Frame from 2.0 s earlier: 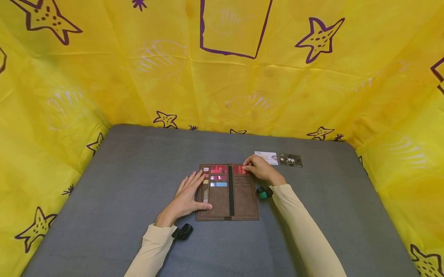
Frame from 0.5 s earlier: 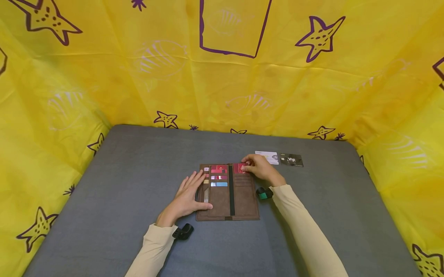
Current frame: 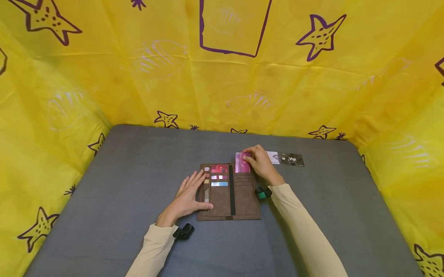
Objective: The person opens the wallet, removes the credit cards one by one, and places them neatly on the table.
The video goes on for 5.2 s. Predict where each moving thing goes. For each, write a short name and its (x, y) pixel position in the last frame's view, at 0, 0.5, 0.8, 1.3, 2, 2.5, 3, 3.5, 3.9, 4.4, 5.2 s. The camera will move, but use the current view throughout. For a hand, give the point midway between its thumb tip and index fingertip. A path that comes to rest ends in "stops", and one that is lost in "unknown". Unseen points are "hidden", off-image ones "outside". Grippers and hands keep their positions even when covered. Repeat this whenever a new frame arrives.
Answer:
red VIP card: (243, 162) (248, 158) (255, 161) (270, 167) (295, 179) (304, 178) (312, 176) (318, 174) (321, 169) (317, 163) (316, 161)
right hand: (241, 156) (251, 152) (261, 157) (275, 164) (303, 176) (310, 179) (316, 179) (317, 178) (319, 172) (315, 164) (315, 163)

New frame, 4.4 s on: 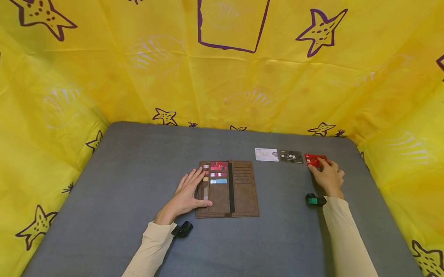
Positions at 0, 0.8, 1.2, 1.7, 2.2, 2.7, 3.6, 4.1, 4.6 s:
right hand: (314, 162) (314, 161) (300, 156) (253, 169) (228, 180) (223, 184) (223, 177) (222, 165) (220, 165)

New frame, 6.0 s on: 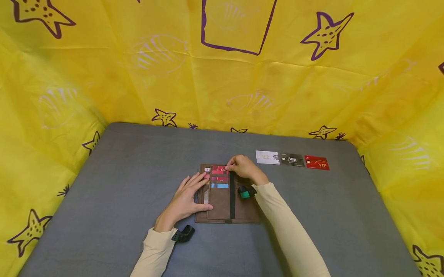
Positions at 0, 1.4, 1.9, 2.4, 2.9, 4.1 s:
red VIP card: (219, 168) (222, 160) (232, 147) (248, 151) (257, 161) (271, 172)
right hand: (224, 169) (226, 150) (239, 145) (256, 152) (267, 164) (280, 177)

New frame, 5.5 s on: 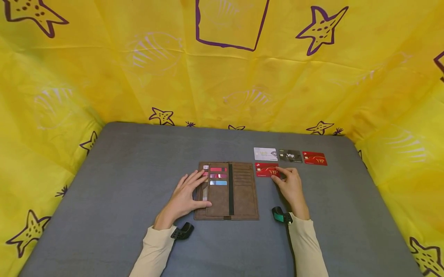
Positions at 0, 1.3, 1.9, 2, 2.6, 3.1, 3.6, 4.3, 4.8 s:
right hand: (273, 173) (237, 168) (221, 172) (220, 172) (220, 171) (221, 171) (222, 171) (221, 171) (220, 167)

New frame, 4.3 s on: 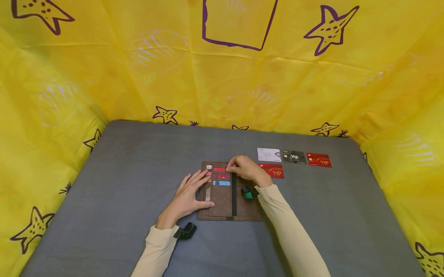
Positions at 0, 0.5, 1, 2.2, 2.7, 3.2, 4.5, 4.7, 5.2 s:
red card with black stripe: (219, 170) (219, 168) (219, 167) (224, 155) (233, 156) (253, 155) (297, 168) stops
right hand: (225, 171) (224, 167) (221, 165) (231, 150) (241, 154) (263, 153) (307, 170) (309, 170) (309, 174)

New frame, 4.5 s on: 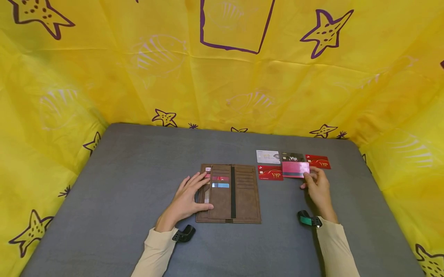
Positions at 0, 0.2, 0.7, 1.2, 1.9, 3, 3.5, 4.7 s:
right hand: (306, 171) (308, 172) (308, 176) (304, 176) (302, 176) (302, 176) (294, 173) (231, 179)

